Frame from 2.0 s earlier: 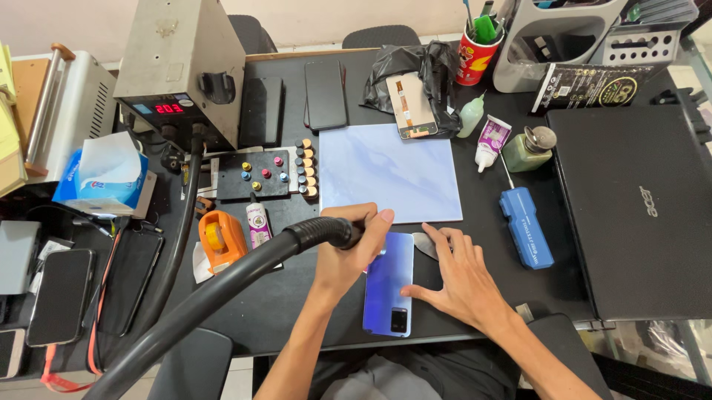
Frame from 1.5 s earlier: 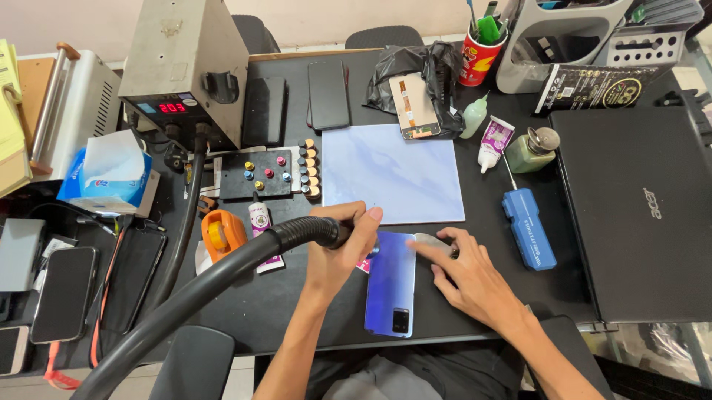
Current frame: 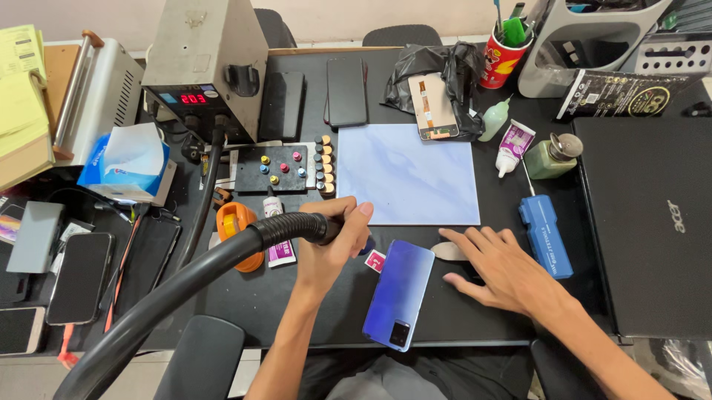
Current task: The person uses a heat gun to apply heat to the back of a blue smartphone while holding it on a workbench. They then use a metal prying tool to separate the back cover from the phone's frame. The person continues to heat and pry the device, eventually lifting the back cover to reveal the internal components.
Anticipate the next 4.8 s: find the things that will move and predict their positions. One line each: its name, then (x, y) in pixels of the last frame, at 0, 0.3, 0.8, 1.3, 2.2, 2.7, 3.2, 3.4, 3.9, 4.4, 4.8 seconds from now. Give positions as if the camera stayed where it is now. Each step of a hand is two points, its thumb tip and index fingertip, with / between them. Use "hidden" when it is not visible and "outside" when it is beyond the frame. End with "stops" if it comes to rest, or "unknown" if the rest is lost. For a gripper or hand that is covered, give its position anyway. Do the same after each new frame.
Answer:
black heat gun handpiece with hose: (330, 230) (330, 229) (304, 236) (317, 234) (363, 217) (346, 216) (280, 221) (298, 225) (338, 222) (403, 209) (418, 202)
blue smartphone: (398, 294) (398, 296) (390, 297) (392, 264) (392, 264) (392, 264) (384, 252) stops
metal prying tool with black handle: (456, 252) (456, 252) (459, 257) (461, 261) (474, 261) (468, 260) (476, 257) (476, 257) (457, 255) (463, 253) (467, 249)
left hand: (370, 207)/(346, 245) (368, 207)/(346, 244) (338, 206)/(318, 247) (353, 208)/(333, 247) (403, 194)/(377, 231) (381, 193)/(359, 230) (293, 186)/(282, 228) (317, 190)/(301, 234) (371, 200)/(351, 238) (447, 199)/(417, 227) (462, 193)/(432, 222)
right hand: (449, 279)/(445, 226) (424, 286)/(416, 219) (412, 314)/(381, 259) (462, 284)/(455, 242) (467, 275)/(469, 253) (453, 286)/(449, 241) (379, 278)/(393, 242) (400, 285)/(409, 236) (459, 270)/(457, 244) stops

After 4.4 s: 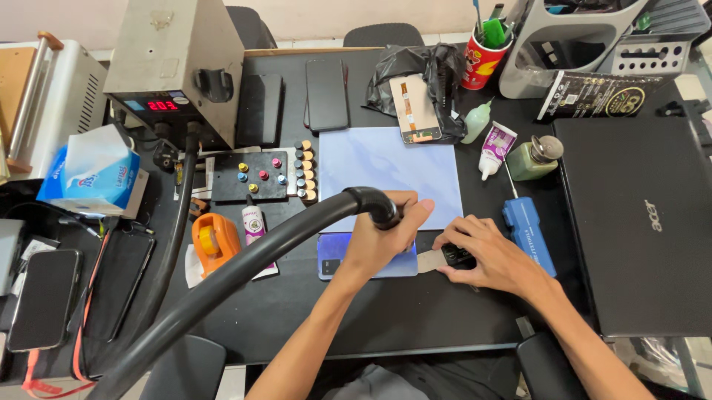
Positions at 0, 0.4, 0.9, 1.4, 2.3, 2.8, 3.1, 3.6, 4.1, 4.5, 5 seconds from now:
black heat gun handpiece with hose: (385, 214) (400, 208) (399, 195) (393, 194) (402, 206) (382, 201) (362, 207) (370, 228) (407, 206) (394, 200) (364, 203)
metal prying tool with black handle: (446, 258) (452, 254) (456, 252) (454, 249) (452, 244) (454, 243) (455, 242) (458, 244) (461, 246) (463, 245) (467, 245)
left hand: (430, 204)/(400, 233) (445, 198)/(414, 228) (443, 183)/(410, 211) (437, 183)/(406, 209) (442, 192)/(409, 218) (423, 186)/(395, 216) (404, 191)/(376, 223) (412, 214)/(383, 248) (448, 194)/(415, 222) (434, 187)/(404, 214) (407, 187)/(377, 218)
right hand: (443, 273)/(439, 248) (439, 269)/(440, 246) (439, 266)/(440, 243) (438, 263)/(437, 238) (440, 258)/(442, 235) stops

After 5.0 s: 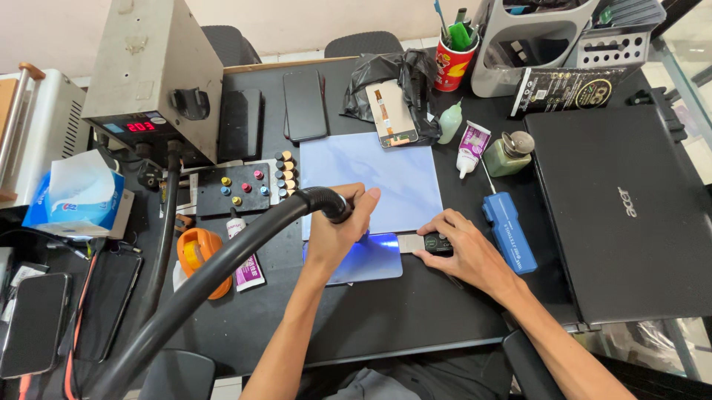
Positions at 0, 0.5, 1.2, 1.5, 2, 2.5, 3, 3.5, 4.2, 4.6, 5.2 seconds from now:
black heat gun handpiece with hose: (337, 209) (331, 219) (356, 212) (366, 202) (336, 212) (281, 236) (199, 268) (188, 275) (240, 271) (352, 273) (375, 278)
blue smartphone: (354, 260) (354, 260) (354, 260) (354, 260) (354, 260) (354, 260) (346, 262) (337, 274) (364, 294) (357, 292) (357, 292)
metal prying tool with black handle: (426, 243) (423, 242) (421, 241) (423, 242) (425, 240) (410, 250) (361, 280) (361, 280) (361, 280) (397, 362) (435, 345)
left hand: (377, 191)/(351, 223) (373, 201)/(346, 234) (395, 197)/(367, 228) (407, 187)/(383, 218) (376, 188)/(355, 224) (313, 205)/(297, 247) (194, 234)/(194, 275) (190, 240)/(189, 282) (260, 235)/(249, 280) (396, 255)/(369, 286) (423, 266)/(389, 292)
right hand: (419, 256)/(423, 234) (418, 255)/(422, 233) (418, 254)/(423, 232) (417, 253)/(423, 232) (419, 250)/(426, 229) (424, 259)/(425, 238) (384, 290)/(383, 239) (354, 305)/(360, 249) (360, 313)/(390, 258) (418, 369)/(434, 330) (435, 350)/(429, 317)

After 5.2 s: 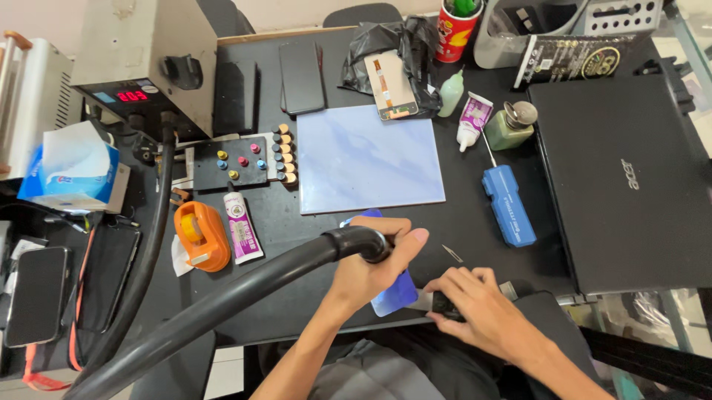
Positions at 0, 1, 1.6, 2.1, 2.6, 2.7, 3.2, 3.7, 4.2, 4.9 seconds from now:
black heat gun handpiece with hose: (374, 247) (337, 251) (352, 242) (347, 205) (346, 207) (347, 207) (354, 217) (355, 207) (349, 197) (334, 197)
metal prying tool with black handle: (436, 302) (363, 295) (387, 284) (390, 262) (402, 267) (400, 266) (397, 254) (401, 241) (400, 230) (398, 229)
left hand: (423, 234)/(388, 261) (386, 236)/(349, 261) (399, 228)/(361, 253) (394, 192)/(363, 222) (392, 194)/(360, 226) (394, 194)/(362, 227) (400, 205)/(370, 233) (401, 194)/(373, 226) (394, 180)/(362, 214) (379, 178)/(352, 214)
right hand: (433, 321)/(427, 289) (402, 309)/(390, 280) (418, 307)/(410, 276) (416, 281)/(404, 255) (424, 291)/(419, 261) (422, 288)/(416, 258) (411, 277)/(408, 249) (407, 262)/(408, 238) (404, 249)/(408, 227) (409, 248)/(412, 226)

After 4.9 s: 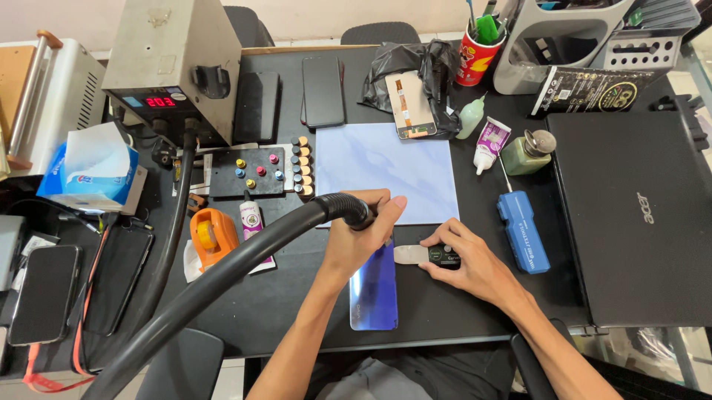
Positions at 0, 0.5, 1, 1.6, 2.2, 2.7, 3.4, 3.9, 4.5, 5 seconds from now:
black heat gun handpiece with hose: (357, 214) (373, 216) (358, 207) (343, 204) (345, 206) (350, 212) (319, 207) (259, 226) (348, 245) (345, 230)
blue smartphone: (373, 279) (373, 279) (373, 279) (373, 279) (373, 279) (373, 279) (371, 283) (370, 268) (377, 256) (377, 256)
metal prying tool with black handle: (428, 254) (426, 254) (422, 248) (417, 241) (419, 241) (418, 248) (420, 276) (420, 276) (420, 276) (417, 305)
left hand: (403, 199)/(374, 232) (418, 203)/(387, 235) (402, 192)/(375, 224) (386, 185)/(357, 218) (388, 188)/(359, 221) (394, 195)/(366, 228) (355, 183)/(343, 220) (280, 192)/(264, 233) (392, 227)/(364, 258) (390, 211)/(363, 246)
right hand: (425, 268)/(428, 246) (422, 265)/(428, 245) (417, 259)/(425, 237) (412, 254)/(419, 233) (413, 252)/(419, 231) (413, 257)/(422, 236) (404, 308)/(377, 294) (354, 299)/(326, 280) (402, 345)/(421, 308) (396, 316)/(427, 300)

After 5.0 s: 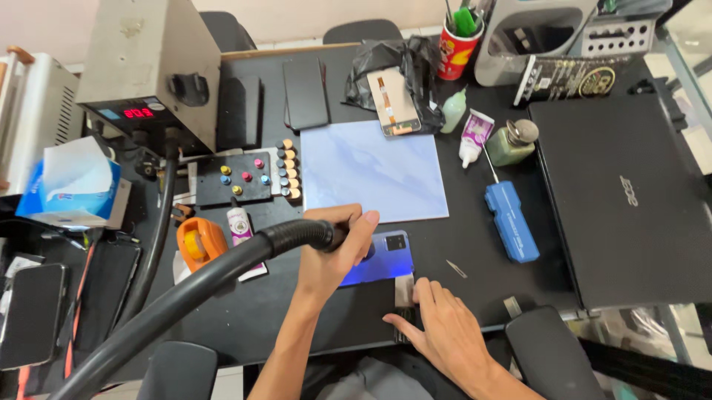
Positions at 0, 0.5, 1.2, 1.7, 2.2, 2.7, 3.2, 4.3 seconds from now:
black heat gun handpiece with hose: (330, 237) (325, 229) (334, 231) (395, 241) (403, 233) (390, 229) (373, 232) (378, 231)
metal prying tool with black handle: (404, 308) (408, 293) (409, 302) (432, 294) (436, 288) (426, 276) (424, 290) (434, 274)
left hand: (375, 215)/(350, 252) (364, 202)/(343, 241) (375, 208)/(354, 246) (438, 228)/(403, 250) (447, 225)/(410, 244) (434, 219)/(401, 240) (418, 216)/(385, 244) (424, 217)/(390, 244)
right hand: (389, 318)/(420, 301) (370, 323)/(375, 287) (399, 320)/(417, 277) (419, 299)/(436, 277) (422, 295)/(434, 271) (415, 285)/(426, 260) (414, 298)/(419, 268) (428, 288)/(434, 259)

